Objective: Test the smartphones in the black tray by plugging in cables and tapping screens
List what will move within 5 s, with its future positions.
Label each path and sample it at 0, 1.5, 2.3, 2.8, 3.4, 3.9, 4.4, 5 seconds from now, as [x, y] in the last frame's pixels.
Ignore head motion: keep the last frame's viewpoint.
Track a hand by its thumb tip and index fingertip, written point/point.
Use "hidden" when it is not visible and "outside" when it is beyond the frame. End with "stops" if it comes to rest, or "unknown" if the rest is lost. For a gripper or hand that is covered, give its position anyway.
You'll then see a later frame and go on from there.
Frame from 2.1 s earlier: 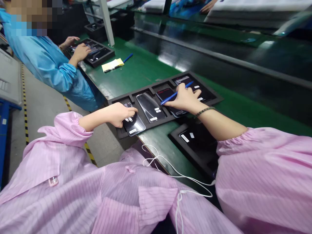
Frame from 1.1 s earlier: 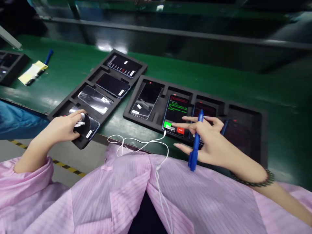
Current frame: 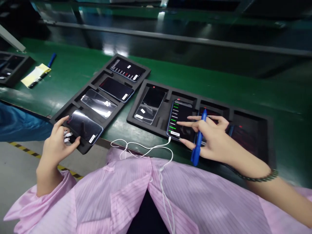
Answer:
blue stylus pen: [199, 137] [117, 83] [135, 88] [121, 83] [134, 93] [132, 93] [129, 91] [132, 95]
bundle of white cables: [67, 136] [86, 126] [77, 129] [75, 138] [65, 143] [73, 153] [77, 146] [81, 152]
left hand: [77, 133]/[68, 134] [80, 138]/[86, 126] [75, 136]/[79, 126] [83, 135]/[82, 128] [71, 135]/[67, 144] [78, 144]/[77, 152] [81, 139]/[82, 144] [84, 143]/[85, 148]
right hand: [180, 139]/[190, 135] [111, 97]/[115, 83] [126, 95]/[133, 88] [114, 87]/[119, 83] [125, 98]/[132, 92] [125, 99]/[131, 93] [123, 96]/[127, 90] [124, 100]/[130, 94]

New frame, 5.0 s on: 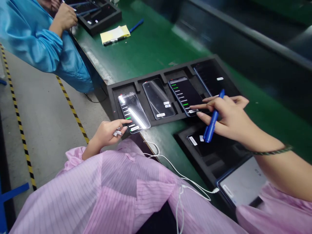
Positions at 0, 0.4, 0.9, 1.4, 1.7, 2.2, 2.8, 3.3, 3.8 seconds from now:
blue stylus pen: [214, 116] [214, 110] [234, 120] [211, 132] [168, 117] [131, 97] [133, 95] [209, 66] [207, 81]
bundle of white cables: [117, 133] [119, 126] [119, 132] [125, 145] [138, 149] [143, 148] [141, 148] [142, 151] [157, 141]
smartphone with glossy screen film: [134, 112] [134, 112] [134, 112] [134, 112] [134, 112] [135, 115] [139, 119] [119, 108] [119, 108]
dark blue smartphone: [187, 96] [187, 96] [187, 96] [187, 96] [187, 96] [187, 96] [187, 96] [187, 96] [181, 88]
left hand: [125, 127]/[122, 132] [126, 123]/[122, 127] [126, 127]/[120, 133] [132, 148]/[134, 151] [147, 138]/[147, 150] [148, 133]/[151, 142] [147, 131]/[146, 140] [163, 162]/[156, 163] [178, 116]/[181, 124]
right hand: [197, 114]/[210, 112] [196, 108]/[210, 106] [209, 117]/[226, 116] [188, 129]/[194, 127] [157, 118]/[160, 115] [127, 98]/[127, 92] [131, 98]/[129, 90] [199, 67]/[202, 65] [192, 79]/[207, 81]

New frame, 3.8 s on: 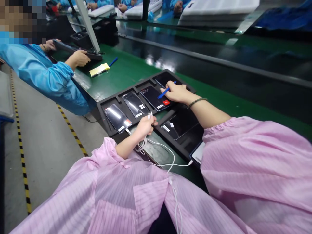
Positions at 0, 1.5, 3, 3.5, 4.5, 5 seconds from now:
blue stylus pen: [167, 90] [147, 90] [146, 91] [266, 138] [253, 193] [243, 205]
bundle of white cables: [143, 138] [134, 135] [135, 137] [126, 128] stops
white earphone cable: [170, 175] [170, 175] [170, 175] [170, 175] [170, 175] [195, 222]
dark blue smartphone: [155, 98] [143, 105] [143, 107] [141, 101] stops
blue-edged smartphone with white label: [198, 152] [198, 152] [198, 152] [198, 152] [198, 152] [219, 160]
black foam tray: [145, 102] [133, 106] stops
left hand: [153, 116]/[156, 121] [151, 125]/[152, 133] [148, 121]/[152, 128] [157, 130]/[152, 132] [175, 157]/[171, 155] [190, 166]/[180, 169]
right hand: [157, 91]/[167, 90] [143, 90]/[145, 89] [141, 92]/[143, 91] [240, 134]/[253, 131] [243, 182]/[237, 175] [232, 182]/[213, 170]

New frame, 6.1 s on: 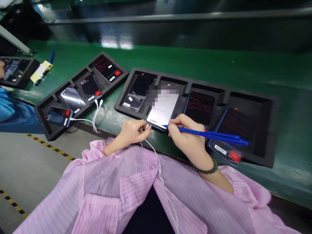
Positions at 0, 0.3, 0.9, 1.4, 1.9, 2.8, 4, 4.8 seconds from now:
blue stylus pen: [206, 135] [180, 133] [187, 141] [179, 147] [186, 137] [182, 141] [189, 140] [181, 132]
right hand: [171, 125]/[172, 129] [159, 117]/[155, 116] [167, 122]/[164, 120] [160, 128]/[156, 127] [167, 121]/[164, 116] [165, 123]/[158, 119] [169, 121]/[161, 119] [168, 118]/[161, 114]

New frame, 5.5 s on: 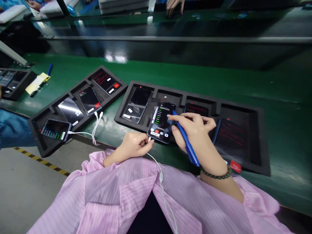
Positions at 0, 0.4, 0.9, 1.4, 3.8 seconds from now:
blue stylus pen: [186, 138] [193, 146] [182, 159] [177, 139] [230, 116]
white earphone cable: [161, 173] [161, 174] [161, 178] [173, 187] [188, 177]
blue-edged smartphone with white label: [162, 122] [162, 122] [163, 122] [170, 111] [172, 117]
left hand: [152, 140]/[145, 146] [153, 140]/[145, 144] [151, 138]/[143, 146] [162, 149]/[145, 157] [194, 156]/[193, 161]
right hand: [173, 125]/[167, 119] [176, 128]/[169, 124] [165, 139]/[164, 138] [171, 129]/[171, 125] [221, 105]/[209, 104]

